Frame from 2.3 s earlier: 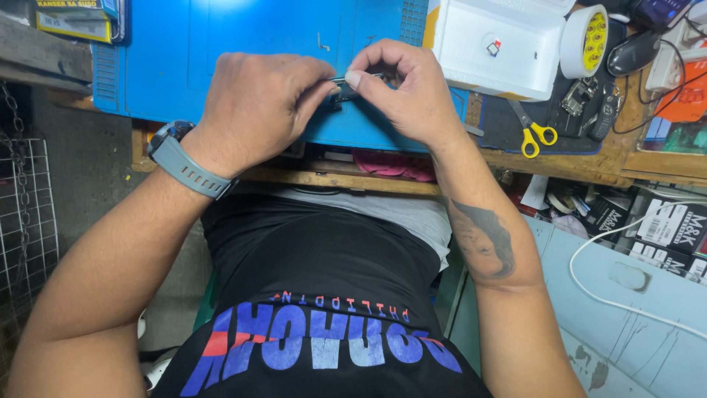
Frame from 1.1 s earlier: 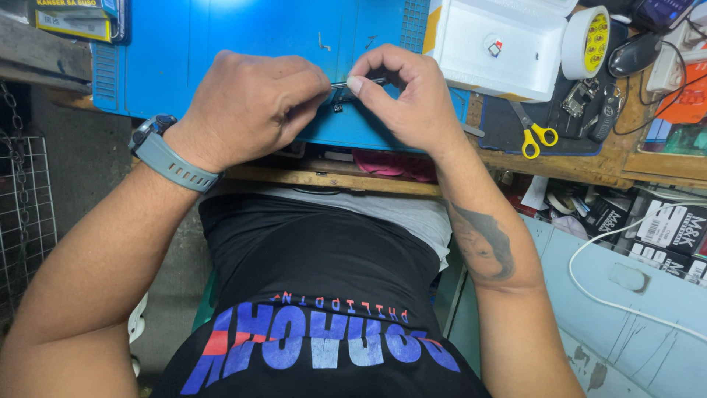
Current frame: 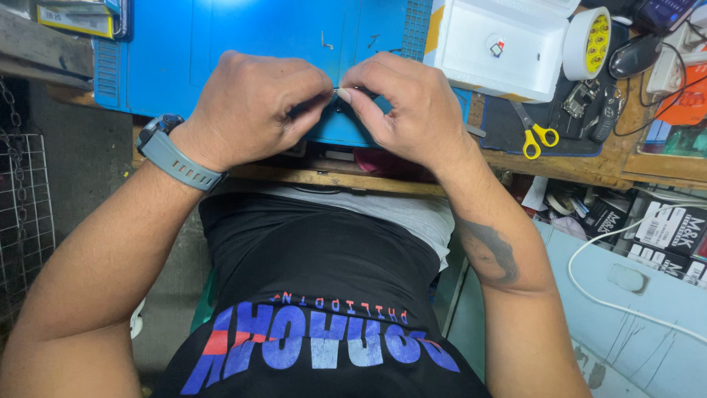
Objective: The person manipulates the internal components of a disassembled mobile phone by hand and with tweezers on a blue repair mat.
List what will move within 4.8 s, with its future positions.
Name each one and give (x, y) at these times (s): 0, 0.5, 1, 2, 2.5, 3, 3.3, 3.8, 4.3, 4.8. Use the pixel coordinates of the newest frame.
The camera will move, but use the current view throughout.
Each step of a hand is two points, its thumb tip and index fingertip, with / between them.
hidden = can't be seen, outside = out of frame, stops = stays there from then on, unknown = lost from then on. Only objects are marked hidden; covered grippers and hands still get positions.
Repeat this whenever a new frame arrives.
disassembled phone frame: (331, 96) (329, 96) (333, 97) (346, 104) stops
left hand: (324, 104)/(323, 94) (322, 102)/(317, 90) (324, 106)/(326, 96) (327, 106)/(330, 88) (327, 108)/(327, 91) (341, 107)/(331, 82) (340, 108)/(331, 83) (335, 108)/(326, 85) (336, 107)/(329, 86) (340, 107)/(336, 83)
right hand: (344, 94)/(349, 88) (345, 95)/(351, 88) (344, 94)/(350, 87) (425, 59)/(428, 46) (405, 55)/(418, 55) (405, 62)/(413, 48) (403, 54)/(415, 49) (399, 50)/(399, 27) (400, 44)/(401, 30) (364, 110)/(367, 94)

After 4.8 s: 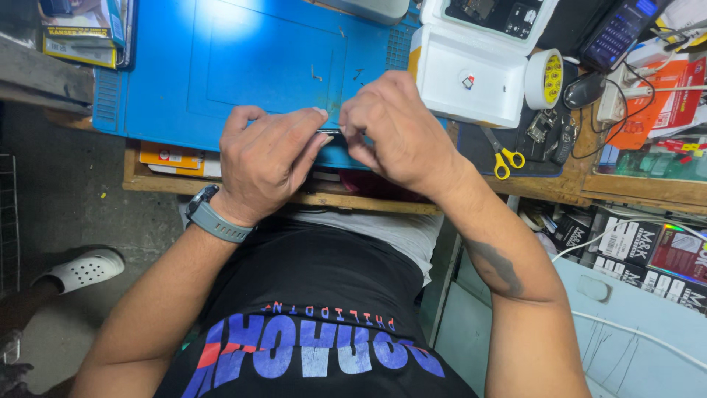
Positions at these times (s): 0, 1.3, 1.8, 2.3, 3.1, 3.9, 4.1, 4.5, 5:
left hand: (327, 135)/(323, 114) (329, 124)/(327, 124) (327, 125)/(325, 120) (328, 124)/(326, 120) (328, 126)/(328, 124) (318, 120)/(312, 116) (318, 118)/(313, 114) (318, 118)/(313, 114) (315, 125)/(318, 115)
right hand: (348, 137)/(351, 124) (349, 131)/(349, 113) (350, 132)/(349, 114) (348, 132)/(349, 114) (354, 131)/(345, 124) (340, 129)/(338, 114) (352, 123)/(332, 113) (354, 125)/(334, 114) (344, 129)/(350, 118)

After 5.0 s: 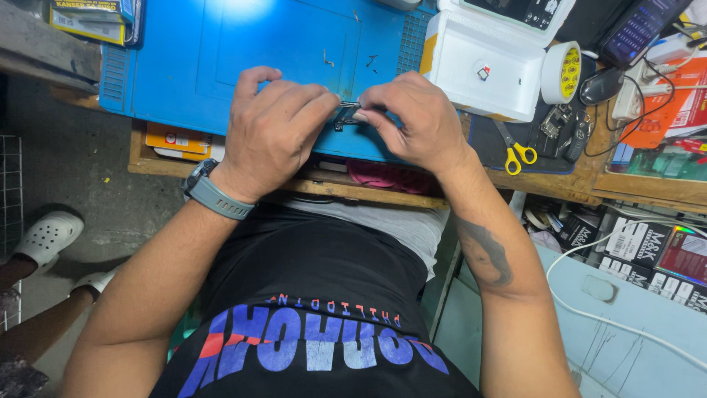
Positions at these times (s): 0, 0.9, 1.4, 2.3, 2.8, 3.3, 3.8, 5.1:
left hand: (329, 111)/(333, 100) (322, 119)/(334, 103) (324, 117)/(335, 103) (326, 116)/(327, 107) (331, 113)/(328, 104) (326, 113)/(329, 103) (324, 112)/(329, 101) (323, 144)/(324, 79)
right hand: (357, 117)/(365, 105) (374, 120)/(361, 113) (372, 118)/(358, 111) (380, 124)/(348, 109) (375, 120)/(349, 108) (383, 122)/(346, 107) (364, 119)/(359, 92) (370, 142)/(410, 78)

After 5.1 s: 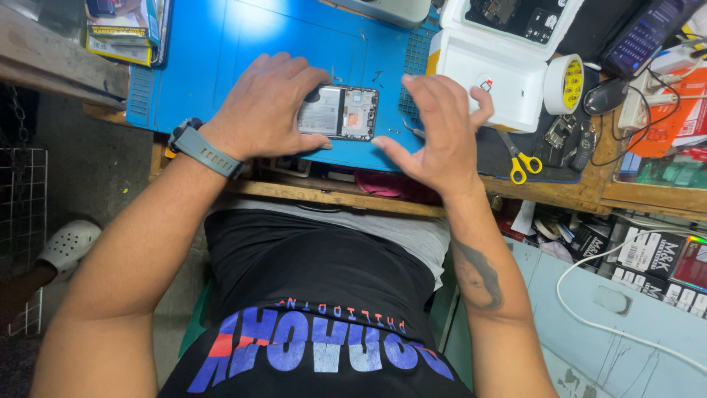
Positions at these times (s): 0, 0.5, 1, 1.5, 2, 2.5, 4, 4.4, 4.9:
metal tweezers: (416, 132) (423, 130) (413, 90) (407, 62) (407, 63) (382, 76) (403, 75) (401, 73) (398, 74)
right hand: (371, 142)/(407, 80) (424, 138)/(430, 130) (418, 98)/(424, 81) (412, 68)/(420, 57) (413, 66)/(421, 56) (387, 85)/(397, 74) (412, 83)/(418, 72) stops

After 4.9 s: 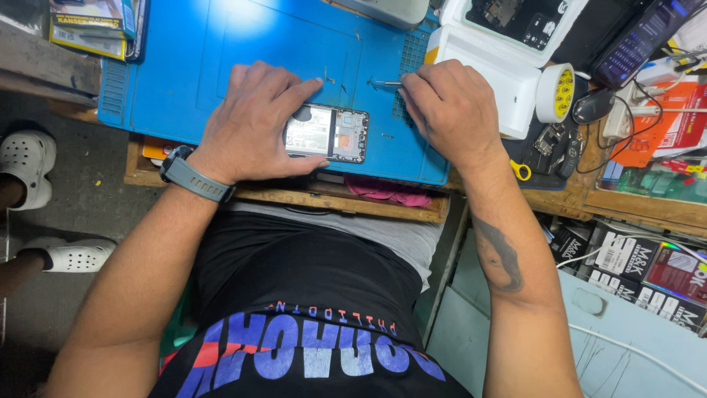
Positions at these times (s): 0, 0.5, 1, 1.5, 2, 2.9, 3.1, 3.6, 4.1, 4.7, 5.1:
metal tweezers: (392, 85) (383, 100) (361, 110) (350, 123) (350, 118) (385, 121) (376, 116) (367, 112) (369, 114) (375, 117) (369, 115)
left hand: (320, 158)/(316, 85) (317, 122)/(313, 91) (319, 125)/(314, 112) (317, 120)/(309, 118) (318, 121)/(311, 117) (330, 165)/(316, 85) (333, 166)/(315, 90) (334, 167)/(317, 91) (334, 168)/(317, 95) (334, 167)/(322, 96) (323, 167)/(322, 105)
right hand: (403, 93)/(408, 82) (389, 106)/(396, 94) (360, 117)/(366, 107) (362, 129)/(368, 120) (362, 127)/(368, 116) (390, 127)/(400, 121) (386, 122)/(393, 116) (374, 121)/(381, 115) (376, 122)/(383, 115) (382, 122)/(390, 116) (376, 123)/(384, 117)

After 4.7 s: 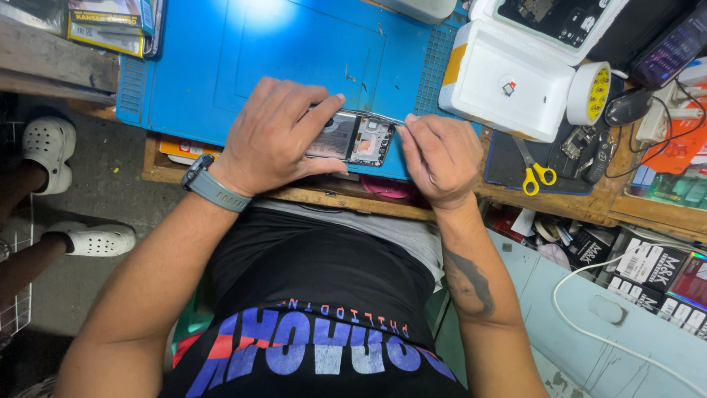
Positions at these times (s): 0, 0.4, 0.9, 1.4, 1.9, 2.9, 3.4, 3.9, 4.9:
metal tweezers: (393, 121) (387, 118) (392, 117) (418, 113) (422, 116) (425, 107) (421, 105) (402, 94) (406, 96)
left hand: (348, 172)/(339, 98) (337, 170)/(339, 106) (341, 171)/(338, 106) (337, 167)/(333, 106) (334, 169)/(332, 104) outside outside outside (290, 138)/(226, 40)
right hand: (400, 126)/(409, 121) (394, 127)/(403, 121) (400, 123)/(408, 117) (426, 122)/(435, 115) (426, 125)/(437, 116) (430, 117)/(443, 109) (426, 113)/(436, 103) (409, 107)/(416, 92) (412, 104)/(422, 98)

